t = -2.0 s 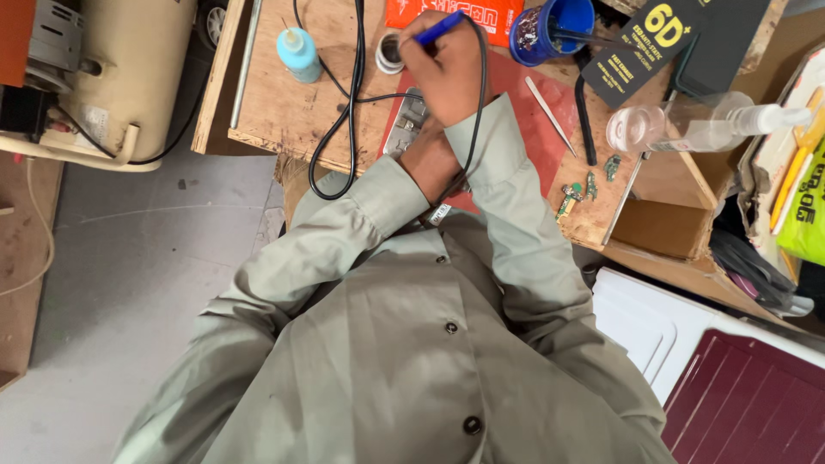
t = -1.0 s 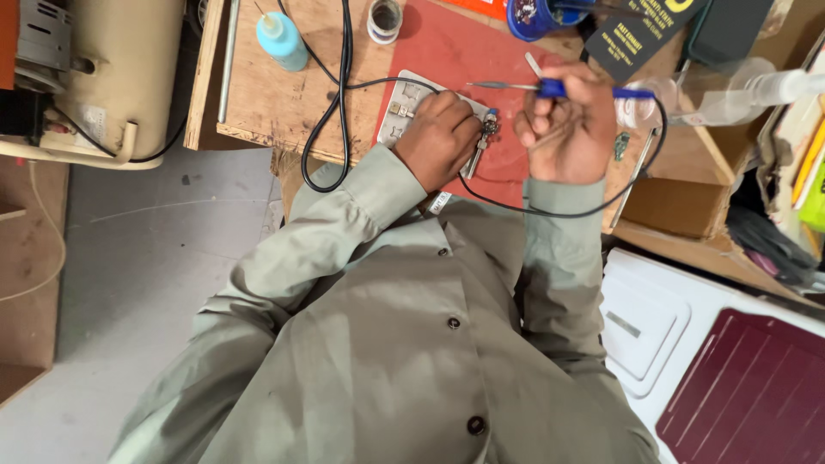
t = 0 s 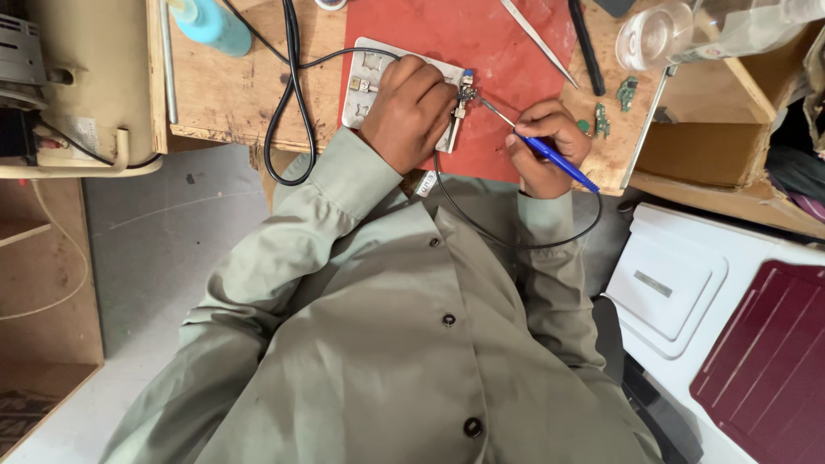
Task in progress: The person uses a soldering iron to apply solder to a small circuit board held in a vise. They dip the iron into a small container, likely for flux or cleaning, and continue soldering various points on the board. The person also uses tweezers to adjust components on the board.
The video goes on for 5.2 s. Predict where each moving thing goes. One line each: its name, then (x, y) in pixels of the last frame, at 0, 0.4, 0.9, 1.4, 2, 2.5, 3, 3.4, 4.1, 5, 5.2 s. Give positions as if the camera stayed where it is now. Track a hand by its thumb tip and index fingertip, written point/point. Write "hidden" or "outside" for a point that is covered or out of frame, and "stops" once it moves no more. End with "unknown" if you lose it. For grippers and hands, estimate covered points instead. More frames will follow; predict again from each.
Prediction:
right hand: (510, 136)/(523, 133) (503, 138)/(513, 138) (501, 140)/(511, 138) (505, 139)/(512, 138) (498, 139)/(507, 138) (500, 139)/(510, 141) (508, 140)/(515, 139) (503, 140)/(513, 139) (502, 138)/(512, 139) (498, 139)/(508, 138) (521, 131)/(529, 123)

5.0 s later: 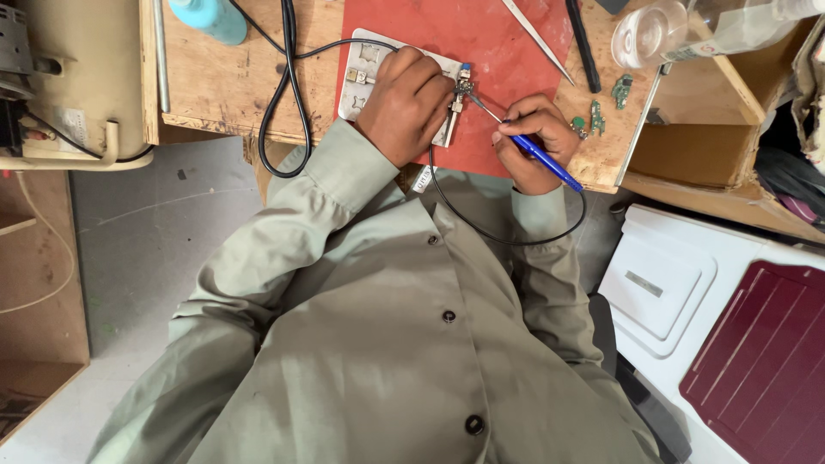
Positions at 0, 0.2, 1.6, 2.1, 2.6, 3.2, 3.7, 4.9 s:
blue soldering iron: (525, 144) (542, 133) hidden hidden hidden outside (577, 100) (539, 132)
left hand: (449, 102)/(451, 87) (448, 103)/(451, 88) (442, 115)/(451, 85) (436, 117)/(446, 95) (438, 119)/(446, 100) (447, 106)/(449, 87) (446, 102)/(447, 89) (445, 99)/(446, 86)
right hand: (497, 132)/(508, 131) (521, 124)/(528, 115) unknown

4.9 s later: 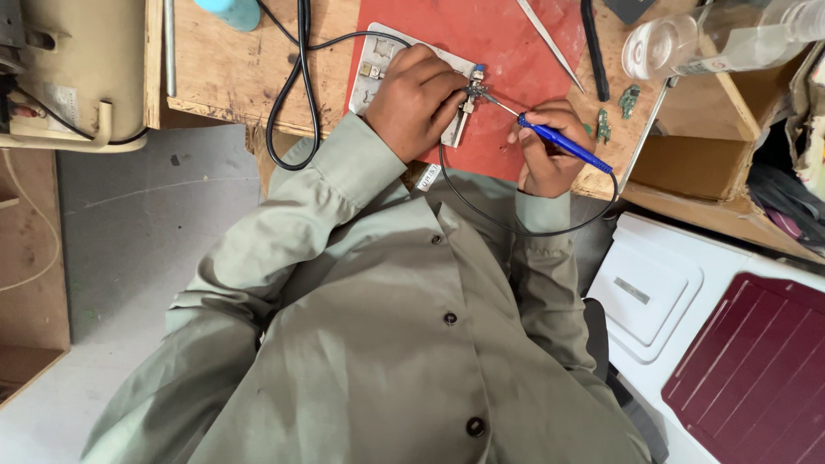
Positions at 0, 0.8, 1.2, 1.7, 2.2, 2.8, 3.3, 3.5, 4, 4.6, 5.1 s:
blue soldering iron: (550, 134) (548, 136) (533, 143) (515, 154) (521, 154) (521, 154) (519, 155) (525, 155) (538, 158) hidden hidden
left hand: (461, 96)/(463, 83) (462, 97)/(462, 86) (461, 98)/(460, 86) (459, 96)/(458, 85) (459, 96)/(458, 85) (459, 97)/(459, 86) (457, 103)/(458, 90) (455, 111)/(456, 97) (441, 144)/(444, 118) (480, 149)/(489, 123) (488, 136)/(486, 105)
right hand: (526, 128)/(531, 121) (522, 129)/(529, 122) (513, 137)/(518, 129) (501, 145)/(496, 139) (502, 141)/(500, 147) (499, 141)/(499, 150) (499, 144)/(500, 151) (507, 146)/(507, 153) (514, 155)/(519, 158) (463, 120)/(466, 113) (459, 112)/(461, 105)

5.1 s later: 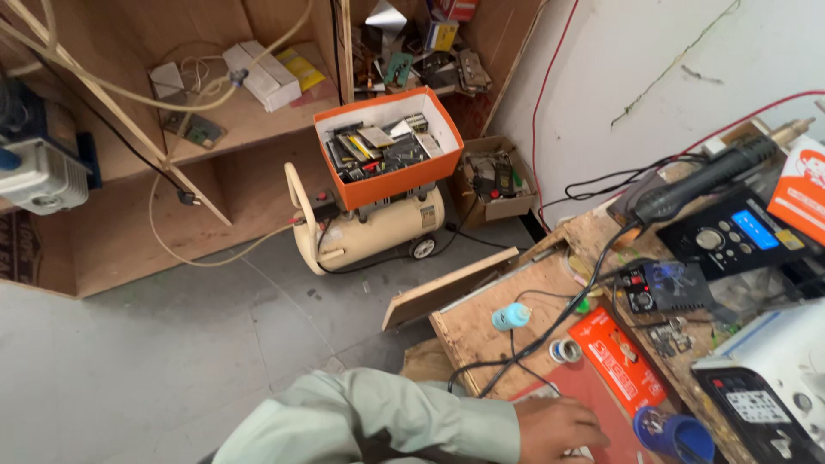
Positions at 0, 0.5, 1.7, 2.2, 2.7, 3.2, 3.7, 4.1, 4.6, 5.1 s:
small white jar with blue label: hidden hidden (577, 333) (647, 401) (626, 436) (607, 431) (605, 434) (604, 437) (602, 443) (600, 446)
left hand: (586, 455)/(598, 438) (450, 69)/(452, 51) (567, 361)/(606, 306) (631, 421)/(671, 403) (610, 445)/(649, 435) (591, 440)/(630, 432) (590, 441)/(624, 433) (589, 441)/(622, 436) (588, 448)/(619, 443) (587, 448)/(618, 445)
right hand: (545, 416)/(549, 413) (543, 428)/(548, 425) outside outside outside outside outside outside outside outside

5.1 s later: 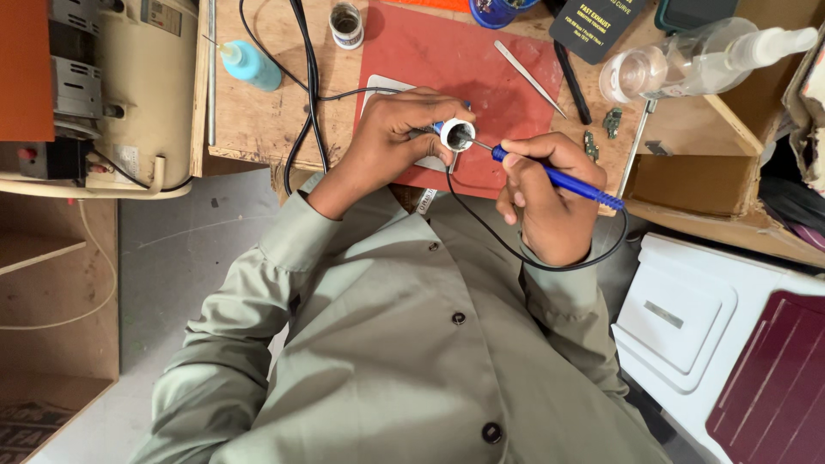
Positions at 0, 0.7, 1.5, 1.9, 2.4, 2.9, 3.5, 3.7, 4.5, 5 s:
right hand: (517, 157)/(507, 153) (516, 159)/(507, 155) (521, 163)/(511, 159) (519, 160)/(511, 158) (518, 159)/(509, 157) (528, 155)/(523, 154) (536, 161)/(531, 158) (524, 165)/(519, 161) (499, 157)/(493, 158) (522, 153)/(513, 153)

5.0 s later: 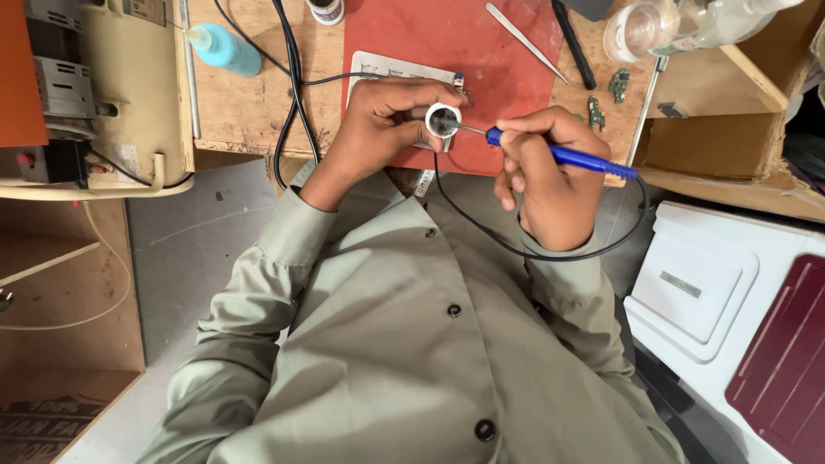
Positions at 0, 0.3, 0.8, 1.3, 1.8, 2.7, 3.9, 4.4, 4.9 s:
blue soldering iron: (532, 148) (547, 144) (537, 155) (521, 150) (530, 149) (573, 150) (549, 126) stops
small white jar with blue label: (441, 120) (436, 112) (444, 117) (443, 119) (447, 123) (438, 90) hidden hidden hidden
left hand: (441, 136)/(457, 99) (436, 128)/(451, 92) (437, 129)/(453, 91) (440, 128)/(455, 95) (439, 130)/(459, 98) (441, 111)/(443, 64) (428, 113)/(421, 74) (426, 119)/(426, 94) (421, 115)/(422, 97)
right hand: (516, 133)/(506, 134) (538, 129)/(529, 132) (518, 151)/(511, 140) (504, 140)/(492, 134) (513, 136)/(500, 135) (578, 143)/(566, 140) (555, 117)/(544, 110) (531, 120)/(540, 110) (531, 125)/(539, 115)

